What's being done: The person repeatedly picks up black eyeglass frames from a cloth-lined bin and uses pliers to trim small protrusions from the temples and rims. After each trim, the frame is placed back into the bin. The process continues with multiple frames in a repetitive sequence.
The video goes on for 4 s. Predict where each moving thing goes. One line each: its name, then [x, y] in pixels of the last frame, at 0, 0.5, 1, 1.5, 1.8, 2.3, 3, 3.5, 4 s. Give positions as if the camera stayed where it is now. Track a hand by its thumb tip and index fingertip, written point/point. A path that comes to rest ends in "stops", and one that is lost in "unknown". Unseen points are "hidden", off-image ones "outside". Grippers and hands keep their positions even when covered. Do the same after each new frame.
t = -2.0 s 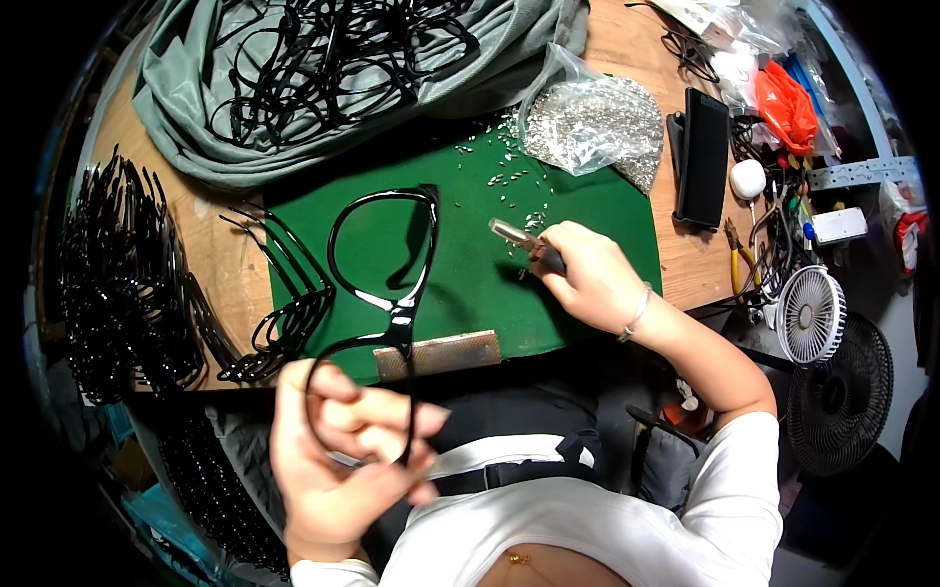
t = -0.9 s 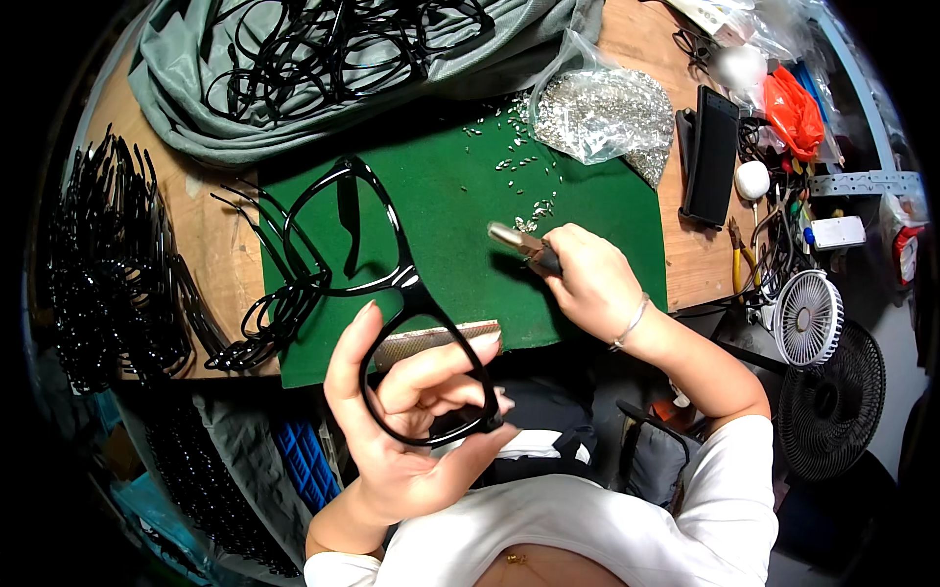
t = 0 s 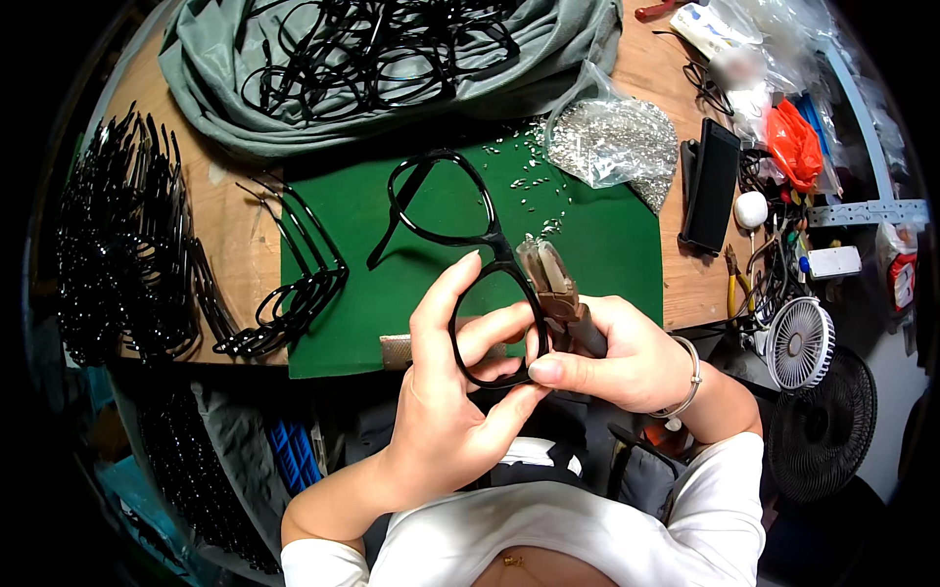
dark-handled flat pliers: [560, 298] [578, 322] [527, 399] [529, 321] [544, 314] [518, 269] [533, 279] stops
black eyeglass frame: [499, 247] [456, 265] [463, 273] [471, 248] [466, 372] [467, 354] [488, 360] [490, 374] [482, 370]
left hand: [537, 384]/[467, 260] [507, 415]/[419, 280] [498, 411]/[419, 278] [508, 380]/[435, 253] [490, 456]/[446, 383] [475, 408]/[476, 402] [508, 408]/[487, 340] [506, 432]/[493, 353] [500, 430]/[486, 347]
right hand: [537, 371]/[531, 361] [549, 392]/[535, 367] [529, 433]/[553, 401] [537, 343]/[547, 282] [555, 334]/[561, 300] [540, 288]/[542, 270] [501, 333]/[504, 337] stops

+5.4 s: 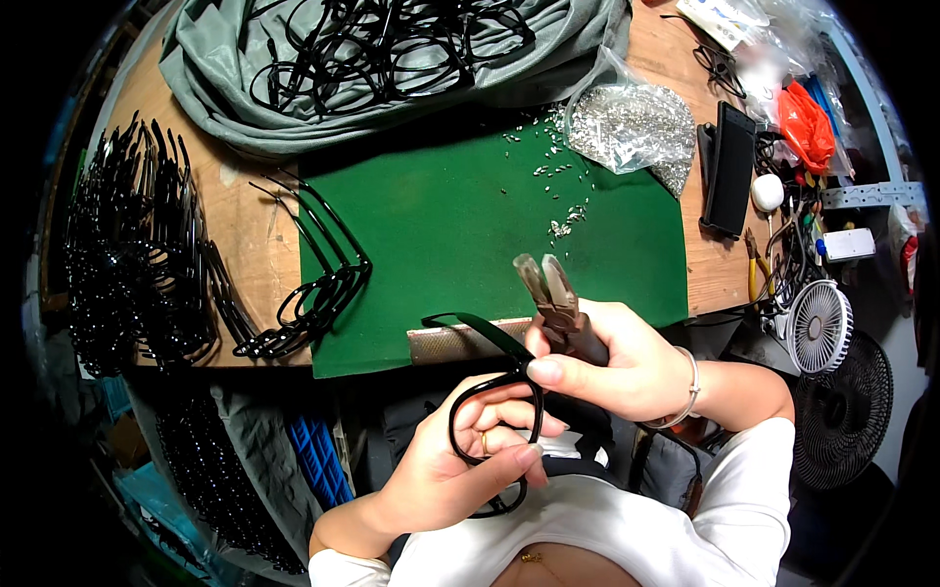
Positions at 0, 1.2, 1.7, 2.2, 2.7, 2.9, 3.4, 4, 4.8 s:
dark-handled flat pliers: [562, 316] [558, 391] [581, 360] [561, 294] [572, 275] [550, 307] [565, 312] [543, 281] [638, 286]
black eyeglass frame: [510, 404] [496, 418] [506, 403] [380, 272] [365, 268] [365, 268] hidden hidden hidden
black eyeglass frame: hidden hidden hidden hidden hidden hidden [432, 299] [496, 310] [551, 240]
left hand: [522, 451]/[529, 380] [505, 465]/[516, 406] [516, 451]/[524, 383] [405, 297]/[398, 258] [356, 215]/[334, 170] [327, 86]/[323, 69] [407, 457]/[351, 325] [549, 455]/[438, 307] [594, 358]/[534, 254]
right hand: [534, 367]/[539, 359] [561, 424]/[567, 398] [586, 399]/[588, 372] [555, 322]/[564, 306] [562, 310]/[564, 295] [549, 334]/[547, 308] [586, 331]/[580, 289] [567, 296]/[568, 277] [602, 340]/[598, 329]

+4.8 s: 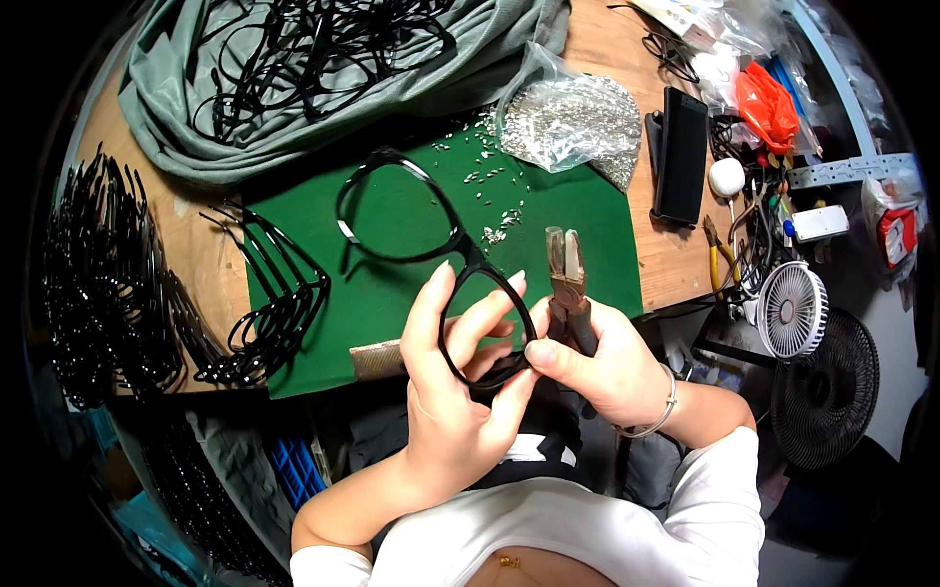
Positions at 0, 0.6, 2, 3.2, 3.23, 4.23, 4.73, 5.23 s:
dark-handled flat pliers: [568, 291] [539, 304] [508, 399] [479, 266] [477, 265] [514, 230] [499, 246] [490, 249]
black eyeglass frame: [470, 251] [454, 254] [425, 271] [438, 370] [438, 370] [466, 314] [453, 361] [459, 355]
left hand: [529, 367]/[444, 269] [520, 395]/[410, 269] [474, 413]/[382, 276] [456, 451]/[456, 423] [455, 441]/[457, 419] [483, 366]/[462, 303] [473, 410]/[449, 346] [475, 403]/[448, 339]
right hand: [530, 350]/[530, 338] [520, 369]/[510, 368] [505, 426]/[533, 396] [507, 284]/[507, 265] [507, 284]/[506, 266] [487, 280]/[496, 280] [520, 262]/[510, 244] [516, 267]/[509, 245]

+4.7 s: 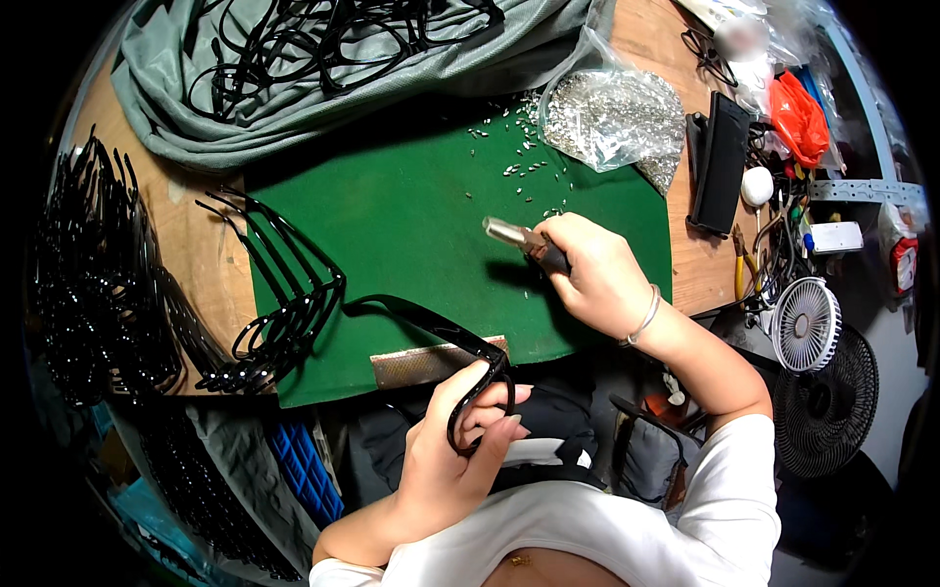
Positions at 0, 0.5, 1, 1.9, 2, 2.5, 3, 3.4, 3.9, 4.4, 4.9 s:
dark-handled flat pliers: [535, 245] [524, 247] [572, 285] [560, 398] [557, 402] [545, 400] [546, 291] [554, 294] [540, 286] [533, 288] [564, 299]
black eyeglass frame: [488, 374] [494, 367] [499, 353] [479, 425] [483, 426] [487, 433] [489, 417] [298, 271] hidden hidden hidden
nested stack of black eyeglass frames: [273, 333] [273, 333] [273, 333] [273, 333] [273, 333] [273, 333] [273, 333] [273, 333] [299, 361] [135, 281] [133, 302]
left hand: [506, 425]/[485, 359] [509, 418]/[484, 351] [521, 404]/[488, 341] [495, 478]/[495, 406] [494, 478]/[495, 408] [501, 477]/[500, 413] [492, 459]/[461, 372] [312, 302]/[284, 267] [252, 430]/[242, 397] [121, 243]/[127, 210] outside/[413, 9]
right hand: [555, 264]/[547, 244] [551, 268]/[545, 244] [512, 336]/[517, 332] [557, 444]/[554, 410] [553, 445]/[554, 411] [554, 424]/[568, 384] [542, 324]/[547, 296] [546, 322]/[554, 297] [537, 317]/[547, 290] [534, 317]/[544, 288] [567, 324]/[562, 285]

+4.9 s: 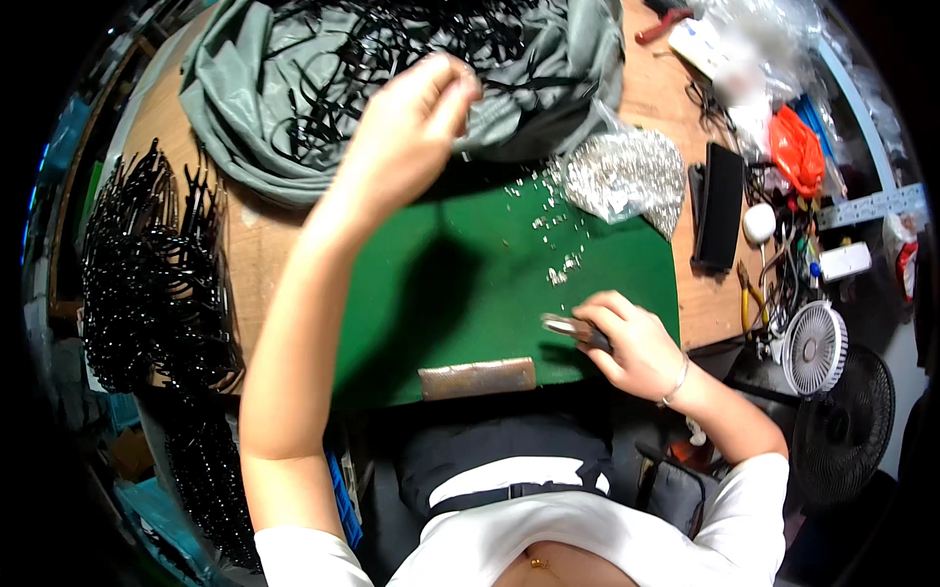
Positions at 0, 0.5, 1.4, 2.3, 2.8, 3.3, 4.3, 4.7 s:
dark-handled flat pliers: [582, 330] [561, 310] [588, 357] [569, 330] [572, 366] [535, 410] [553, 290] [565, 335]
black eyeglass frame: [485, 91] [464, 303] [469, 304] [472, 299] [455, 300] [472, 303] [494, 372] [512, 370]
left hand: [468, 89]/[463, 96] [490, 401]/[420, 324] [526, 394]/[437, 326] [525, 390]/[441, 326] [518, 427]/[418, 313] [511, 418]/[430, 313] [511, 447]/[497, 408] [530, 415]/[504, 361]
right hand: [584, 351]/[580, 318] [575, 333]/[574, 316] [543, 385]/[549, 364] [533, 379]/[532, 370] [553, 418]/[541, 401] [533, 438]/[555, 413] [572, 308]/[572, 291] [533, 364]/[538, 349]

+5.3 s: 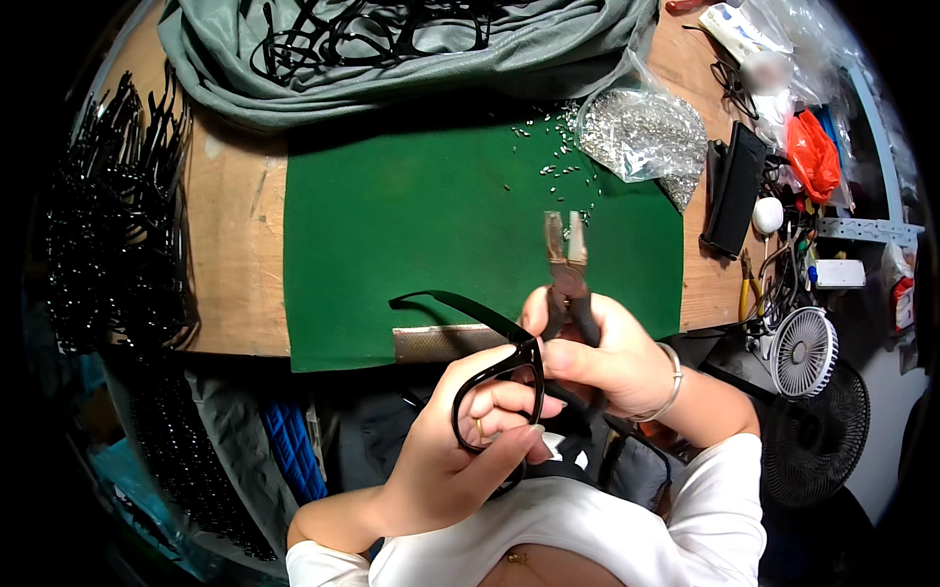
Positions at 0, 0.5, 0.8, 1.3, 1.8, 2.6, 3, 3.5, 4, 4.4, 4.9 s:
dark-handled flat pliers: [567, 277] [554, 377] [540, 374] [563, 299] [546, 301] [551, 260] [624, 324] [621, 300] [600, 384] [581, 387] [594, 323]
black eyeglass frame: [513, 377] [490, 400] [489, 401] [421, 400] [308, 301] stops
black eyeglass frame: hidden hidden hidden hidden [273, 49] [464, 292] [529, 236] [550, 235] [517, 241] [516, 248] [528, 228]
left hand: [522, 434]/[508, 349] [495, 448]/[503, 379] [501, 446]/[508, 380] [440, 418]/[431, 352] [256, 52]/[244, 41] [516, 431]/[366, 292] [563, 371]/[497, 250] [570, 372]/[512, 244] [541, 398]/[457, 245] [537, 397]/[465, 248] [541, 380]/[481, 232]
right hand: [543, 347]/[537, 339] [554, 415]/[561, 388] [541, 401]/[569, 372] [554, 327]/[558, 301] [545, 328]/[551, 300] [567, 283]/[571, 267] [580, 353]/[587, 332] [582, 355]/[576, 342] [598, 431]/[579, 399] [577, 426]/[586, 391] [584, 358]/[586, 302]

